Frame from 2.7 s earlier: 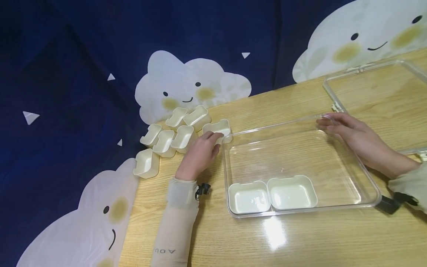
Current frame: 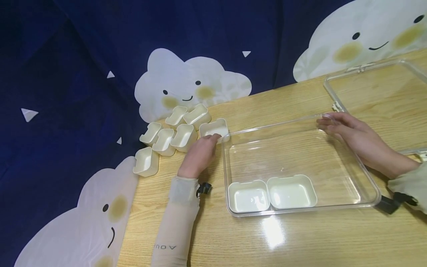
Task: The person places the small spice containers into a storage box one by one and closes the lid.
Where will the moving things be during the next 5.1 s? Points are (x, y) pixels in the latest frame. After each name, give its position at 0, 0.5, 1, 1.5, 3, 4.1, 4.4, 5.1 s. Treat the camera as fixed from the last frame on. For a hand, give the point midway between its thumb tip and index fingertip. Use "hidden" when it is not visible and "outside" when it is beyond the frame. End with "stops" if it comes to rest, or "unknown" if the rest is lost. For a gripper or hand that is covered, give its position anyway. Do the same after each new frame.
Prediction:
small cream spice container: (214, 130) (210, 128) (206, 124) (209, 122) (229, 125) (242, 132) (251, 138) (277, 151)
left hand: (219, 140) (214, 138) (211, 134) (213, 132) (233, 138) (244, 147) (256, 153) (274, 169)

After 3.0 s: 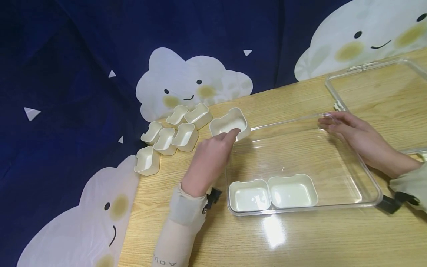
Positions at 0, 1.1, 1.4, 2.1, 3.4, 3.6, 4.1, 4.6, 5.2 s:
small cream spice container: (230, 125) (243, 131) (252, 137) (278, 150) (337, 166) (337, 168) (343, 173) (347, 179) (348, 181)
left hand: (234, 137) (245, 147) (257, 152) (275, 168) (333, 187) (335, 189) (338, 194) (344, 201) (345, 203)

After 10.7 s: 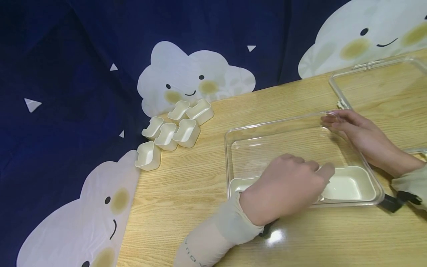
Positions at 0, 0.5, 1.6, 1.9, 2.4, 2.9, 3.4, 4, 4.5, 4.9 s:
left hand: (316, 175) (300, 160) (242, 128) (228, 131) (212, 124) (202, 121) (195, 126) (192, 128) (192, 131) (194, 134)

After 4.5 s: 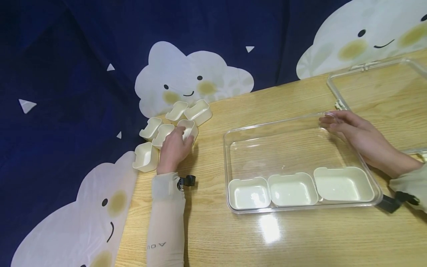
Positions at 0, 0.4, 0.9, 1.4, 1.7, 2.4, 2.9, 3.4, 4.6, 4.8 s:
small cream spice container: (187, 131) (186, 130) (186, 130) (187, 131) (187, 130) (189, 131) (192, 129) (199, 125) (226, 122) (229, 123)
left hand: (190, 131) (193, 135) (193, 141) (192, 142) (194, 136) (196, 134) (199, 133) (207, 129) (232, 131) (235, 134)

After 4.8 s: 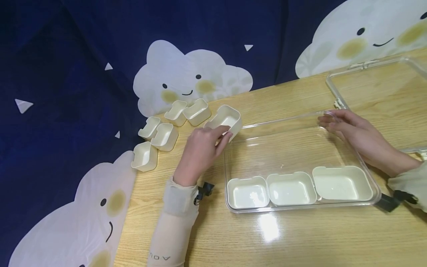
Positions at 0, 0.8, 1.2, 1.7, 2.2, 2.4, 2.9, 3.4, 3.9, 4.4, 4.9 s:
small cream spice container: (225, 123) (237, 133) (242, 139) (247, 148) (248, 153) (249, 156) (248, 161) (247, 163) stops
left hand: (234, 133) (242, 149) (244, 156) (248, 162) (248, 168) (244, 171) (243, 177) (241, 178) (243, 182) stops

